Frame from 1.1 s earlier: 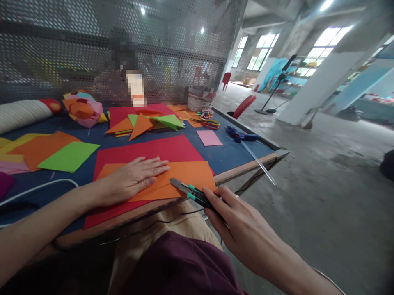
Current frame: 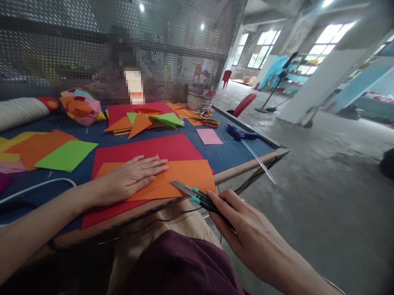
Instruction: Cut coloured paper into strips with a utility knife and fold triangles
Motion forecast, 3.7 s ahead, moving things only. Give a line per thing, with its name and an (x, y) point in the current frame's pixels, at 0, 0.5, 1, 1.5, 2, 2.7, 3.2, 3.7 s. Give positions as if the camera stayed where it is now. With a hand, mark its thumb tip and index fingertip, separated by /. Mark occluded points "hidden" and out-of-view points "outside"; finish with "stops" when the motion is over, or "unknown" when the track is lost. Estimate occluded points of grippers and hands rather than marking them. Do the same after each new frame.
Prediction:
black and green utility knife: (199, 197) (197, 196) (180, 199) (174, 200) (174, 200) (166, 205) (158, 210) (154, 211)
right hand: (212, 212)/(203, 197) (210, 211)/(201, 194) (192, 213)/(186, 194) (185, 213)/(179, 194) (185, 215)/(178, 196) (179, 218)/(172, 200) (172, 219)/(164, 201) (167, 222)/(160, 204)

